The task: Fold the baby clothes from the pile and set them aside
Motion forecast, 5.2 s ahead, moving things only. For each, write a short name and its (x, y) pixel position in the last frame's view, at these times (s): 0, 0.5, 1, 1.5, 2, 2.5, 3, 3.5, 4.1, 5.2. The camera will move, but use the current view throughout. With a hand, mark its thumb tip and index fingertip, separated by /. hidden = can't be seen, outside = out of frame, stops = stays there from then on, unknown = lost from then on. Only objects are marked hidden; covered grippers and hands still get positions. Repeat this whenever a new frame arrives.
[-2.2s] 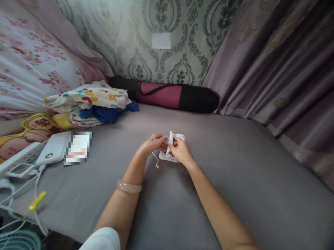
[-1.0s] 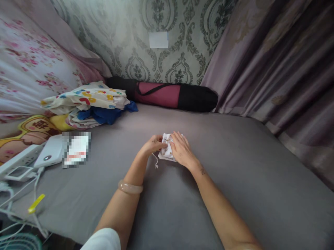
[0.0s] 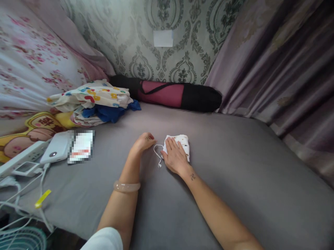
small white speckled baby garment: (176, 148) (175, 148) (178, 146) (176, 147) (173, 148) (174, 148) (176, 147) (188, 141) (191, 146) (189, 148)
left hand: (156, 142)/(154, 142) (153, 147)/(153, 147) (172, 136)/(172, 135) (161, 137)/(167, 134) (161, 137)/(163, 137) (158, 136)/(160, 137) (159, 137)/(160, 138) (172, 136)/(173, 140) (184, 151)/(185, 146) (168, 139)/(169, 137)
right hand: (162, 152)/(165, 141) (176, 145)/(174, 148) (190, 136)/(187, 139) (185, 138)/(181, 139) (171, 142)/(172, 137) (166, 148)/(171, 139) (168, 156)/(166, 150) (200, 144)/(200, 142) (203, 142)/(199, 136) (183, 140)/(182, 131)

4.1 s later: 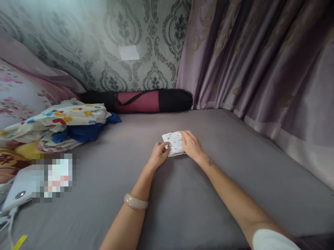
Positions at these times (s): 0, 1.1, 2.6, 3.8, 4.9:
small white speckled baby garment: (175, 143) (173, 145) (173, 145) (162, 144) (240, 128)
left hand: (169, 149)/(170, 144) (154, 143)/(155, 140) (161, 145)/(160, 142) (164, 143)/(161, 135) (157, 145)/(157, 141)
right hand: (183, 136)/(180, 133) (166, 139)/(164, 132) (166, 143)/(164, 137) unknown

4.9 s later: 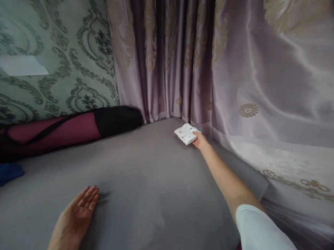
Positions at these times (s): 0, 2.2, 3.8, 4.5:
left hand: (88, 195)/(88, 189) (93, 187)/(92, 185) unknown
right hand: (192, 133)/(189, 130) (152, 155)/(150, 147) (115, 192)/(115, 180) (115, 189)/(115, 177)

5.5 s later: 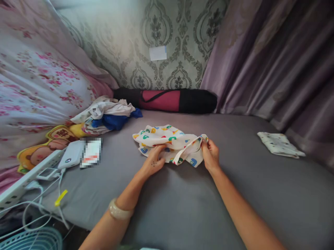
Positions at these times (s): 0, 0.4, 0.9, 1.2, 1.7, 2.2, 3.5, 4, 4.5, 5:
baby shirt with colorful letter print: (169, 144) (175, 148) (177, 148) (177, 150) (174, 151) (186, 145) (200, 104) (201, 115) (201, 115) (193, 140)
left hand: (162, 161)/(169, 149) (180, 167)/(182, 159) (162, 147)/(163, 150) (165, 149)/(165, 147) (164, 157)/(167, 152) (152, 147)/(155, 148) (147, 59)/(151, 62) (158, 68)/(161, 68) (154, 67)/(154, 70) (158, 71)/(157, 74)
right hand: (202, 139)/(199, 141) (204, 135)/(204, 140) (206, 150)/(202, 148) (211, 154)/(205, 151) (201, 153)/(198, 152) (216, 133)/(211, 131) (278, 38)/(265, 44) (262, 50)/(250, 56) (255, 67)/(246, 77) (238, 75)/(236, 84)

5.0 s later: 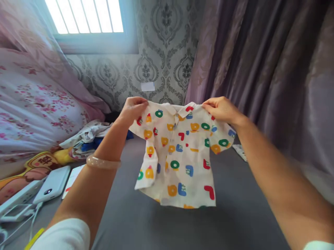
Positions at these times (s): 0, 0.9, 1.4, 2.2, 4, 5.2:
baby shirt with colorful letter print: (178, 153) (178, 134) (180, 128) (181, 178) (174, 179) (171, 175)
left hand: (150, 104)/(148, 105) (146, 103)/(147, 103) (135, 99)/(139, 99) (133, 115)/(135, 116) (164, 141)/(163, 144) (148, 155)/(147, 151)
right hand: (200, 108)/(201, 112) (203, 102)/(203, 105) (221, 101)/(215, 101) (203, 120)/(202, 120) (181, 143)/(181, 146) (205, 150)/(201, 151)

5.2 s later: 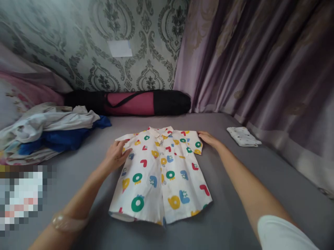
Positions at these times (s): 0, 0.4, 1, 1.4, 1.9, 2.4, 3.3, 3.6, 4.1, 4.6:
left hand: (130, 149)/(128, 143) (121, 186)/(115, 186) (123, 189)/(115, 197) (121, 210)/(118, 178) (118, 216)/(124, 196) (108, 217)/(107, 221) (148, 167)/(144, 154) (150, 168)/(150, 155) (135, 166)/(137, 154) (149, 145)/(149, 146)
right hand: (199, 136)/(195, 136) (199, 136)/(197, 135) (198, 137)/(200, 133) (203, 177)/(205, 179) (204, 190)/(203, 181) (207, 190)/(204, 188) (175, 226)/(167, 197) (181, 192)/(172, 182) (196, 189)/(188, 176) (205, 177)/(206, 182)

